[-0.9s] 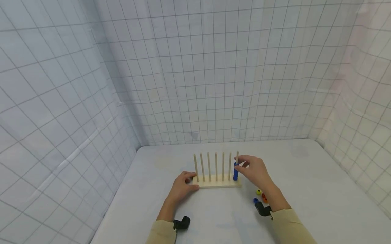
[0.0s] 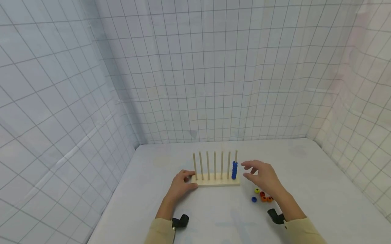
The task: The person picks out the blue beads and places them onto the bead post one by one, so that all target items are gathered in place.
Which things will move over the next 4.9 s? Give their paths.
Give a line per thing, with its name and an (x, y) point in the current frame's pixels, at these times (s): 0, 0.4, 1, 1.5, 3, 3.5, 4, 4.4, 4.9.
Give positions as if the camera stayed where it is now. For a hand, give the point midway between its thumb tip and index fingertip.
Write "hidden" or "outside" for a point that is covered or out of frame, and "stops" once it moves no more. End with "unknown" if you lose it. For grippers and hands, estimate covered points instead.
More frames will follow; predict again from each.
blue bead: (254, 199) (254, 199) (254, 199) (254, 199) (252, 198) (250, 195) (250, 190) (249, 188) (247, 182)
right hand: (236, 170) (239, 178) (243, 188) (244, 195) (242, 201) (241, 196) (240, 192) (240, 189) (238, 183)

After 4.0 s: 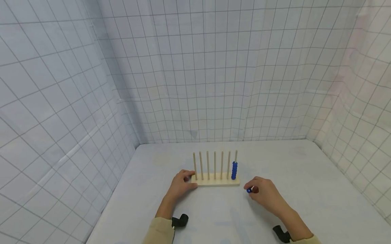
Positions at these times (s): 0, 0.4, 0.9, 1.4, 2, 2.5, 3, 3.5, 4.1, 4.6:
blue bead: (249, 190) (249, 188) (247, 182) (245, 177) (243, 172) (241, 166) (240, 160) (239, 154) (237, 151) (237, 151)
right hand: (240, 192) (240, 189) (238, 183) (236, 179) (234, 174) (233, 167) (231, 161) (231, 155) (228, 152) (227, 151)

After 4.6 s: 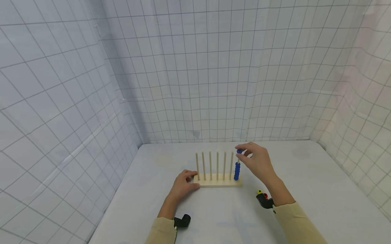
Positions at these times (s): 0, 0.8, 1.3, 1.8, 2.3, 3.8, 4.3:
blue bead: (239, 151) (239, 152) (239, 153) (239, 154) (239, 156) (238, 161) (238, 161)
right hand: (230, 152) (231, 152) (231, 153) (231, 154) (231, 156) (229, 162) (230, 163)

